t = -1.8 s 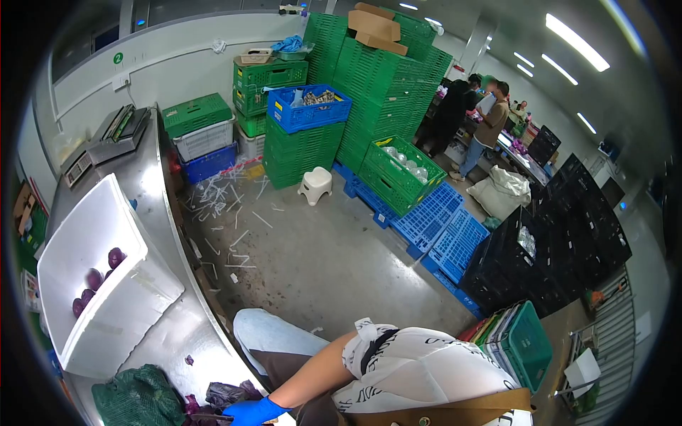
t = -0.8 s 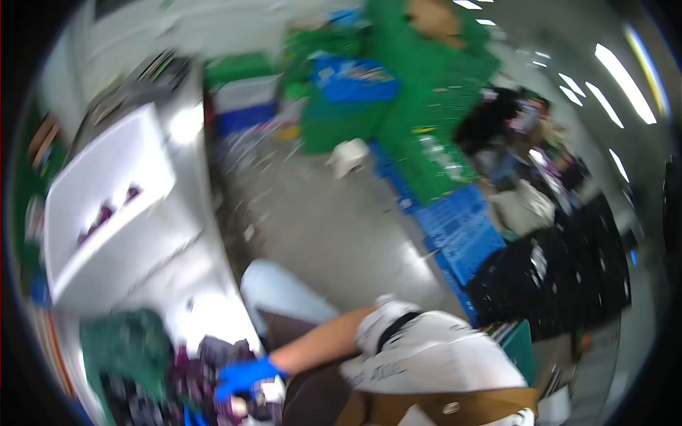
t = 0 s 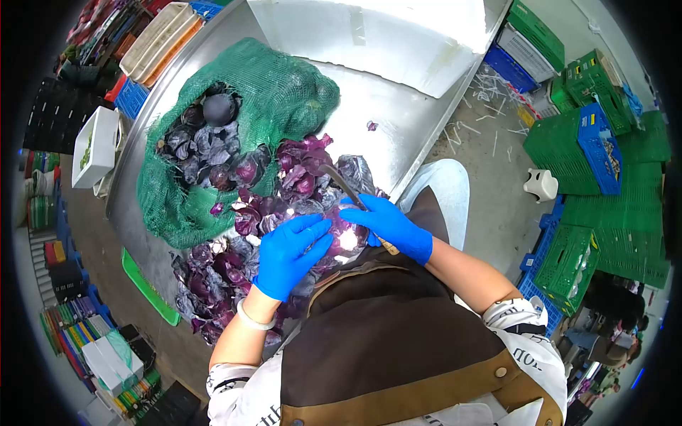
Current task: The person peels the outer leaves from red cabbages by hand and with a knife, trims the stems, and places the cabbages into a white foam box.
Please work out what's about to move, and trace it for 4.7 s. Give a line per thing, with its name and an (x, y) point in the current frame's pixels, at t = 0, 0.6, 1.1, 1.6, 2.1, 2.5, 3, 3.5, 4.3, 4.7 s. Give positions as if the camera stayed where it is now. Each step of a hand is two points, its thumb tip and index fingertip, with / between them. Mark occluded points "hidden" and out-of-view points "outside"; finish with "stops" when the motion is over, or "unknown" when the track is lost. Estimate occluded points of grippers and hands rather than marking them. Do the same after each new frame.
curved knife with wooden handle: (353, 197) (354, 200) (360, 188) (326, 196) (337, 197) (321, 204) (314, 199) (330, 189) (340, 184) (370, 163)
red cabbage: (341, 236) (344, 234) (334, 224) (308, 224) (300, 225) (304, 228) (304, 225) (284, 219) (309, 208) (331, 196)
left hand: (329, 241)/(328, 223) (331, 246)/(331, 229) (262, 209)/(257, 200) (328, 244)/(287, 193) (320, 246)/(267, 196) (325, 248)/(273, 195) (323, 245)/(275, 197) (305, 242)/(246, 194) (290, 251)/(224, 194) (262, 218)/(249, 198)
right hand: (341, 209)/(346, 215) (342, 215)/(351, 219) (351, 227)/(340, 188) (339, 234)/(326, 193) (339, 215)/(333, 202) (332, 222)/(331, 210) (332, 222)/(335, 212) (328, 214)/(337, 193) (331, 226)/(316, 188) (354, 230)/(340, 163)

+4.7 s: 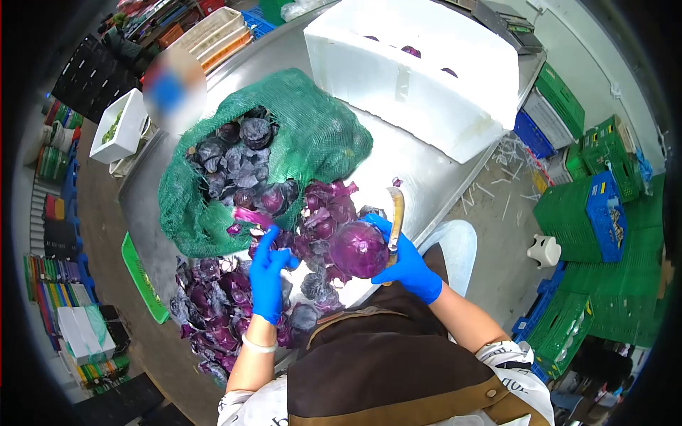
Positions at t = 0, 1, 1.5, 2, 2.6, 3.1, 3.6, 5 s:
curved knife with wooden handle: (396, 225) hidden hidden hidden (521, 89) (446, 111) (297, 212) (352, 249)
red cabbage: (358, 249) (489, 86) (490, 85) (493, 88) (495, 102) (488, 98) stops
red cabbage: hidden hidden hidden hidden (221, 188) (220, 197) (269, 246) (294, 297)
bunch of loose cabbage leaves: (329, 222) (311, 246) (268, 301) (257, 310) (257, 303) stops
left hand: (287, 254)/(276, 231) (340, 254)/(334, 231) (277, 313)/(269, 291) (266, 323)/(245, 310) (232, 174)/(213, 177) (231, 199)/(207, 185) (242, 246)/(262, 228) (309, 323)/(281, 277)
right hand: (372, 282)/(369, 218) (488, 86)/(484, 79) (489, 81)/(483, 80) (497, 87)/(495, 82) (503, 96)/(502, 92) (431, 115)/(425, 111) (290, 254)/(295, 211) (362, 268)/(352, 254)

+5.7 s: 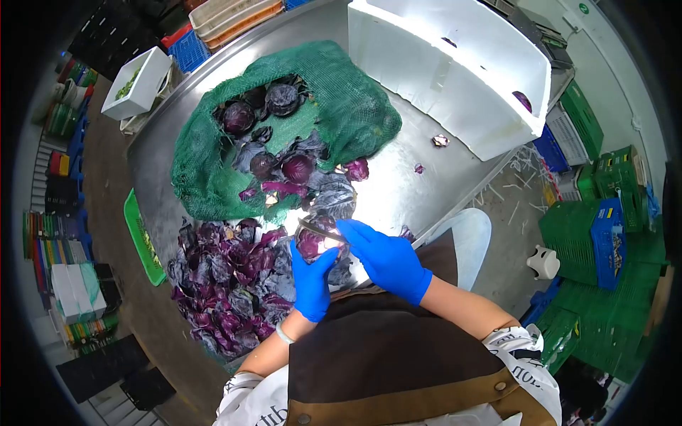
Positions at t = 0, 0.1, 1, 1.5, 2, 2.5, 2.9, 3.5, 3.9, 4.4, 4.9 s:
curved knife with wooden handle: (325, 232) (324, 231) (385, 189) (394, 208) (407, 210) (356, 246) (359, 228) (389, 219) (392, 230) (398, 219) (355, 252)
red cabbage: (319, 241) (320, 241) (353, 234) (373, 229) (362, 238) (347, 247) (349, 250) (356, 238) (362, 255) (336, 242) (338, 256)
left hand: (330, 252)/(311, 226) (335, 252)/(312, 230) (356, 243)/(340, 208) (378, 242)/(356, 203) (361, 261)/(347, 208) (354, 258)/(335, 223) (359, 263)/(337, 222) (352, 254)/(337, 217) (320, 232)/(317, 224) (317, 249)/(334, 223) (343, 269)/(331, 230)
right hand: (355, 251)/(342, 222) (362, 249)/(343, 223) (387, 205)/(381, 201) (379, 222)/(376, 213) (389, 249)/(395, 219) (383, 257)/(363, 238) (369, 238)/(368, 222) (377, 234)/(369, 234) (378, 259)/(368, 234) (369, 261)/(373, 217) (380, 262)/(369, 238)

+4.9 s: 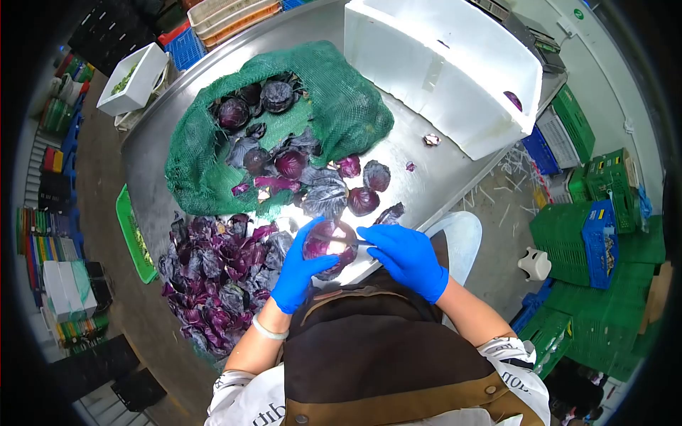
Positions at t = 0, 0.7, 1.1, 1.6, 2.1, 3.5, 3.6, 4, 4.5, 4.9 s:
curved knife with wooden handle: (347, 241) (341, 235) (352, 212) (364, 188) (356, 208) (375, 222) (363, 220) (391, 204) (386, 180) (402, 167)
red cabbage: (330, 246) (335, 253) (330, 254) (326, 246) (317, 245) (340, 249) (338, 247) (330, 254) (329, 249) (349, 271)
left hand: (335, 259)/(323, 221) (344, 263)/(335, 230) (340, 272)/(330, 236) (333, 274)/(312, 216) (321, 276)/(299, 218) (304, 225)/(323, 220) (310, 234)/(329, 225) (321, 249)/(326, 227) (342, 280)/(306, 207) (351, 299)/(352, 225)
right hand: (372, 252)/(361, 227) (369, 250)/(346, 228) (362, 234)/(351, 218) (359, 214)/(358, 209) (361, 225)/(367, 221) (357, 271)/(344, 225) (348, 262)/(341, 219) (382, 208)/(383, 205) (361, 212)/(367, 199) (360, 199)/(371, 190)

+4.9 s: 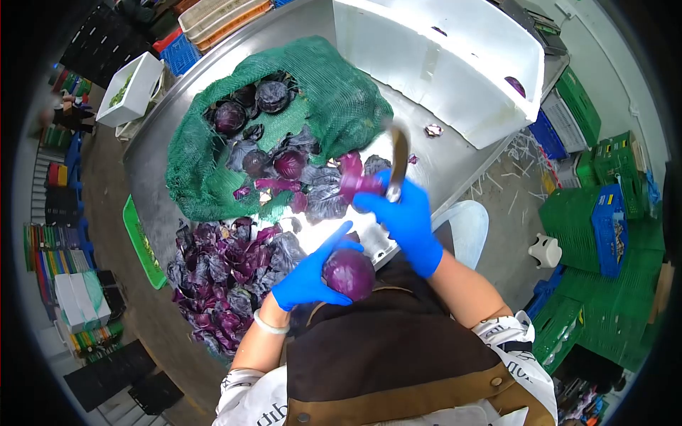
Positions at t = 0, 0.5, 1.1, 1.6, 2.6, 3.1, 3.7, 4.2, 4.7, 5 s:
curved knife with wooden handle: (399, 165) (374, 218) (392, 221) (361, 207) (313, 226) (344, 185) (334, 250) (308, 274) (350, 201) (359, 264)
red cabbage: (348, 275) (337, 240) (348, 235) (312, 243) (328, 248) (322, 258) (300, 254) (317, 274) (338, 283) (359, 264)
left hand: (352, 303)/(350, 227) (350, 267)/(316, 208) (269, 219)/(256, 205) (308, 263)/(305, 219) (331, 248)/(314, 221) (340, 281)/(315, 229) (300, 263)/(295, 230) (324, 287)/(322, 245) (343, 298)/(333, 234) (372, 276)/(342, 211)
right hand: (356, 201)/(368, 191) (355, 252)/(345, 217) (356, 266)/(362, 199) (364, 227)/(357, 193) (359, 239)/(332, 221) (346, 215)/(346, 203) (366, 247)/(349, 233) (335, 268)/(320, 256) (358, 240)/(352, 230) (382, 245)/(367, 236)

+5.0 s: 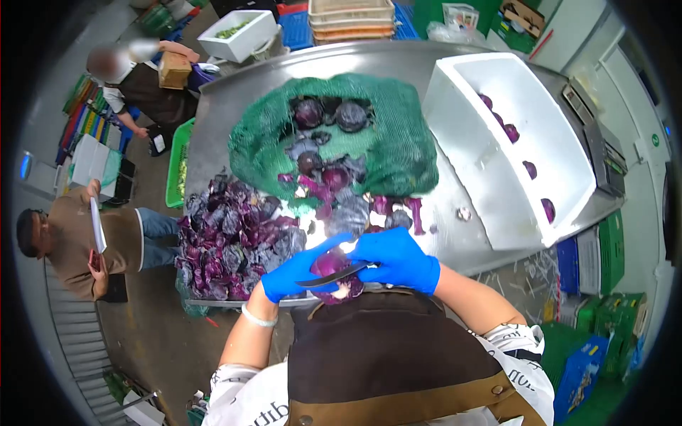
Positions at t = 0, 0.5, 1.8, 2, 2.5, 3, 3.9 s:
curved knife with wooden handle: (336, 276) (338, 241) (371, 254) (355, 252) (353, 260) (370, 289) hidden
red cabbage: (337, 277) (346, 255) (346, 266) (348, 274) (344, 283) (357, 298) (511, 189)
left hand: (340, 291)/(348, 234) (359, 277)/(340, 213) (353, 283)/(331, 245) (354, 290)/(335, 255) (324, 268)/(349, 261) (339, 279)/(366, 282) (466, 234)/(466, 206)
right hand: (360, 273)/(353, 260) (363, 255)/(355, 231) (367, 277)/(370, 255) (368, 282)/(369, 262) (369, 271)/(360, 257) (383, 293)/(380, 283) (508, 210)/(511, 167)

